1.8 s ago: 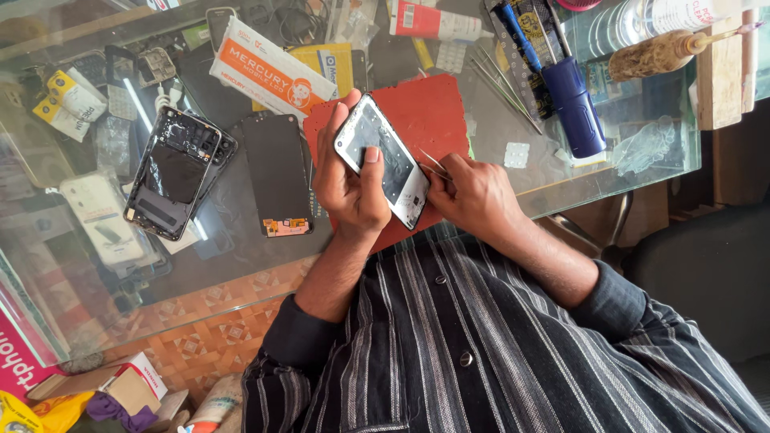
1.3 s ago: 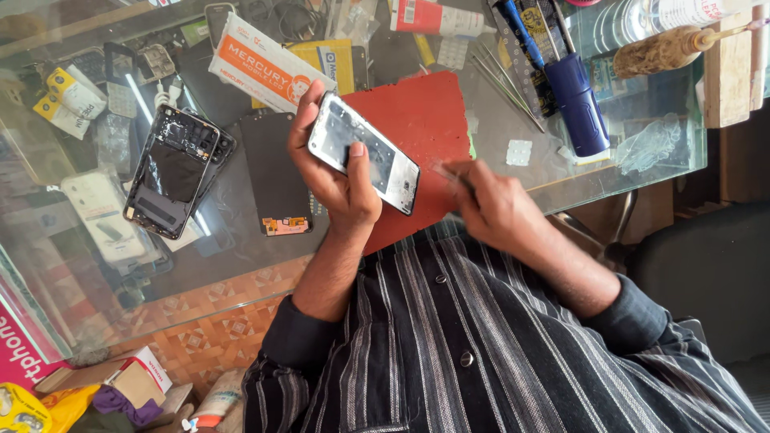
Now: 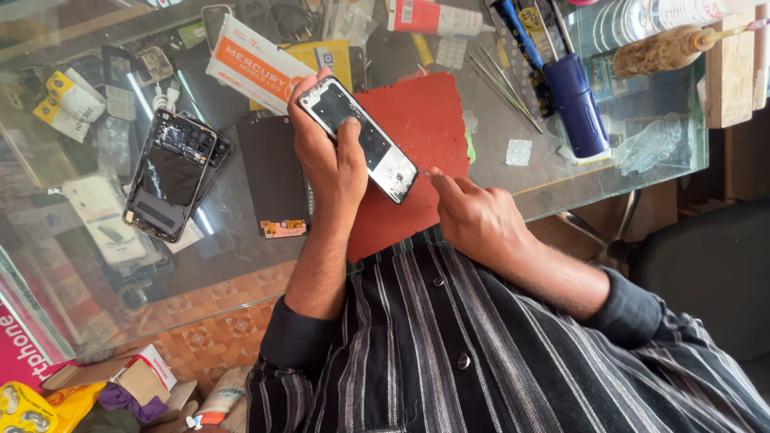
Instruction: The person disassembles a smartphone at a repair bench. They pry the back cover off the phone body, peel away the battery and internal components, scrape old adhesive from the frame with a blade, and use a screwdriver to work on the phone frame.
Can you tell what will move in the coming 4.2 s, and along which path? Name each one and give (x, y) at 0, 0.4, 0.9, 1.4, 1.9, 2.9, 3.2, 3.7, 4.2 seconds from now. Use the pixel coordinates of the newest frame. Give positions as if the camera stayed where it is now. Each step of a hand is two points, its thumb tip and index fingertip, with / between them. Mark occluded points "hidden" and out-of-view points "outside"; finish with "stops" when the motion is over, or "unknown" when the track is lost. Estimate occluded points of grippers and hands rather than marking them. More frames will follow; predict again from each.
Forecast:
white and black phone frame: (359, 138) (377, 157) stops
thin metal blade: (425, 173) (429, 190) (404, 141) (392, 118) (380, 92) (378, 90) (378, 88) (379, 89) (417, 160)
left hand: (344, 120)/(314, 75) (367, 133)/(347, 89) (368, 130)/(346, 83) stops
right hand: (441, 195)/(430, 164) (445, 210)/(436, 187) (424, 176)/(412, 140) (422, 160)/(409, 129) (397, 120)/(385, 94) (397, 118)/(385, 94) (398, 122)/(387, 89) (399, 127)/(395, 98) (437, 190)/(428, 161)

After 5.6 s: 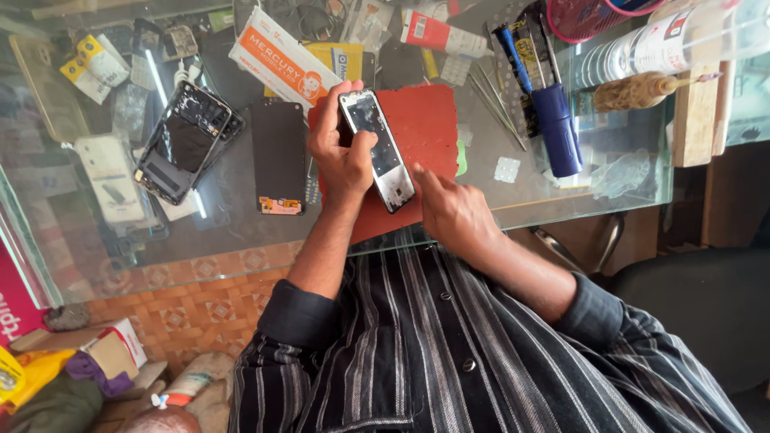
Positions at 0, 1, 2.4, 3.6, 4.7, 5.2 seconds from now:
thin metal blade: hidden (403, 148) (371, 94) hidden (417, 190) (417, 198)
right hand: (427, 193)/(419, 169) (415, 166)/(409, 145) (389, 121)/(379, 96) (406, 136)/(396, 115) (432, 215)/(419, 185) (432, 224)/(425, 202)

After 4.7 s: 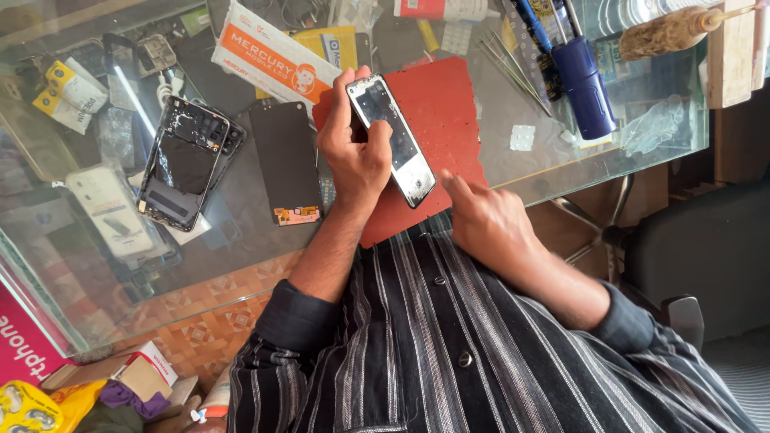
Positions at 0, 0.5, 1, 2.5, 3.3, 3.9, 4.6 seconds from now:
thin metal blade: (439, 174) (441, 183) hidden hidden (418, 144) (438, 184) (380, 79)
right hand: (459, 199)/(442, 169) (460, 208)/(449, 187) (410, 115)/(400, 83) (404, 112)/(398, 92) (444, 180)/(431, 148) (458, 211)/(445, 186) (402, 107)/(389, 80)

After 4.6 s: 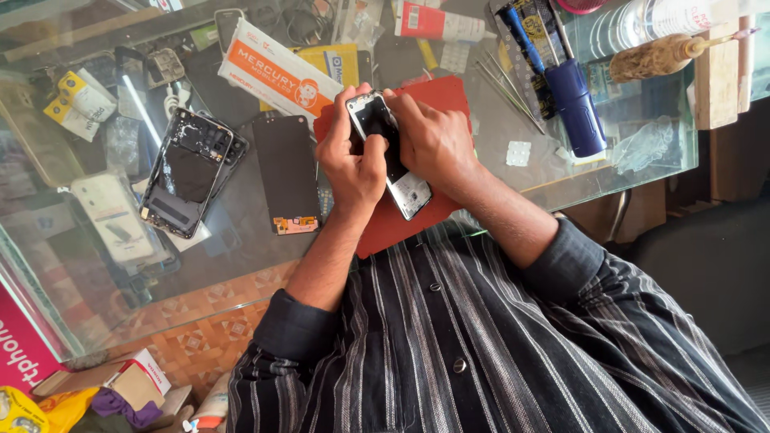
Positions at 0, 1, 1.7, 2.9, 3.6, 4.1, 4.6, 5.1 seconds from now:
thin metal blade: (380, 94) hidden (414, 149) (380, 94) (380, 94) (382, 92) (381, 92) (410, 148)
right hand: (401, 121)/(389, 95) (416, 143)/(406, 117) (442, 189)/(425, 156) (400, 122)/(390, 94) (399, 121)/(389, 96) (395, 123)/(392, 92) (393, 129)/(393, 93) (419, 150)/(405, 117)

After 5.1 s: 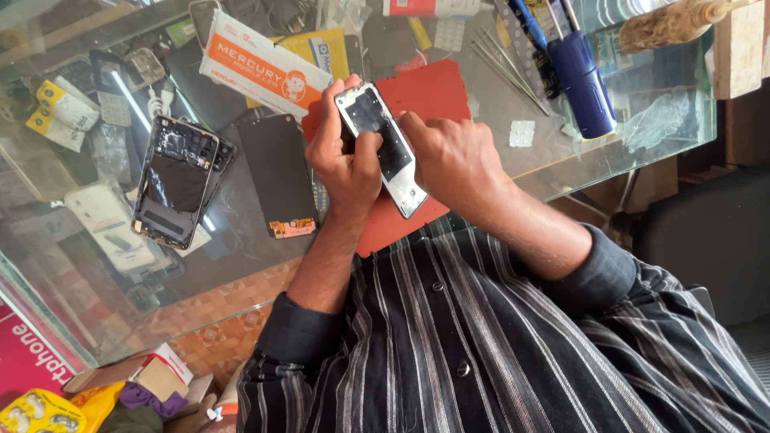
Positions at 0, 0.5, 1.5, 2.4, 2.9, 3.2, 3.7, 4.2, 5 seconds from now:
white and black phone frame: (381, 149) (382, 148) (372, 178) (380, 188) (379, 192) (383, 193) (388, 193) (384, 192) (381, 192)
thin metal blade: (406, 139) (435, 189) (406, 125) (419, 137) (435, 165) (437, 176) (433, 170) (428, 163) (426, 156)
left hand: (360, 133)/(338, 78) (363, 135)/(342, 82) (396, 197)/(295, 142) (417, 204)/(336, 169) (420, 204)/(323, 177) (423, 202)/(330, 180) (426, 202)/(338, 178) (422, 201)/(331, 177) (420, 202)/(321, 174)
right hand: (416, 141)/(399, 107) (466, 221)/(445, 187) (437, 149)/(416, 123) (441, 159)/(427, 139) (456, 182)/(447, 172) (457, 194)/(447, 182) (454, 197)/(440, 169) (445, 185)/(433, 154) (441, 172)/(427, 141)

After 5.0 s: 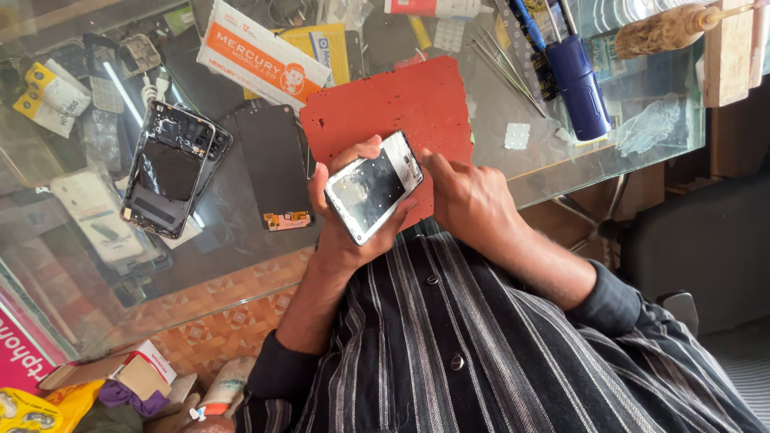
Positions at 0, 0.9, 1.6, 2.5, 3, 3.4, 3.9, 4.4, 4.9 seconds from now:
white and black phone frame: (374, 188) (338, 143) (336, 140) (362, 183) (361, 185) (364, 185) (342, 160) (362, 188) (364, 195)
thin metal blade: (420, 155) (398, 127) (404, 130) (405, 137) (407, 136) (407, 137) (396, 130) (409, 153) (413, 164)
left hand: (412, 200)/(316, 167) (367, 170)/(265, 95) (362, 167)/(266, 89) (404, 207)/(316, 155) (401, 209)/(300, 161) (403, 206)/(302, 161) (376, 187)/(271, 120) (402, 209)/(308, 164) (404, 214)/(317, 184)
right hand: (433, 171)/(421, 140) (436, 150)/(411, 128) (441, 151)/(412, 127) (429, 167)/(413, 134) (424, 160)/(414, 135) (426, 166)/(413, 133) (425, 164)/(404, 126) (425, 173)/(413, 139) (436, 201)/(425, 168)

